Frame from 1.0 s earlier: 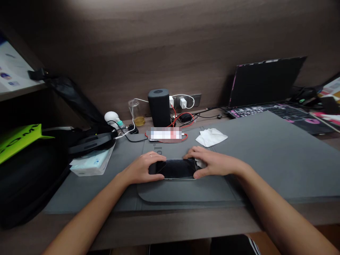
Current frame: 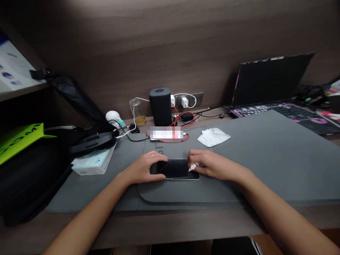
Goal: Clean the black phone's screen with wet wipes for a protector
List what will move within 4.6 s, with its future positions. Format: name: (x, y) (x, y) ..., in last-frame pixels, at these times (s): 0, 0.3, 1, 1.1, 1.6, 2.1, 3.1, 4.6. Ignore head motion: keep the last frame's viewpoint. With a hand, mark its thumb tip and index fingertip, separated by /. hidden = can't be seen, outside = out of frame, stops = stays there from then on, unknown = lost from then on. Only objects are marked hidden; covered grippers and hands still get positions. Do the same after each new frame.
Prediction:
small crumpled white wet wipe: (193, 167) (190, 167) (190, 167) (187, 167) (169, 168) (171, 166) (176, 168) (170, 164)
left hand: (165, 177)/(170, 161) (165, 178)/(170, 162) (165, 177)/(170, 162) (165, 177)/(170, 162) (164, 177)/(168, 157) (164, 178)/(167, 145) (165, 178)/(168, 149) (165, 179)/(169, 154)
right hand: (191, 167)/(193, 172) (189, 170)/(189, 171) (190, 167)/(193, 171) (187, 167)/(192, 172) (169, 165)/(170, 170) (171, 164)/(173, 167) (175, 164)/(177, 168) (170, 162)/(171, 166)

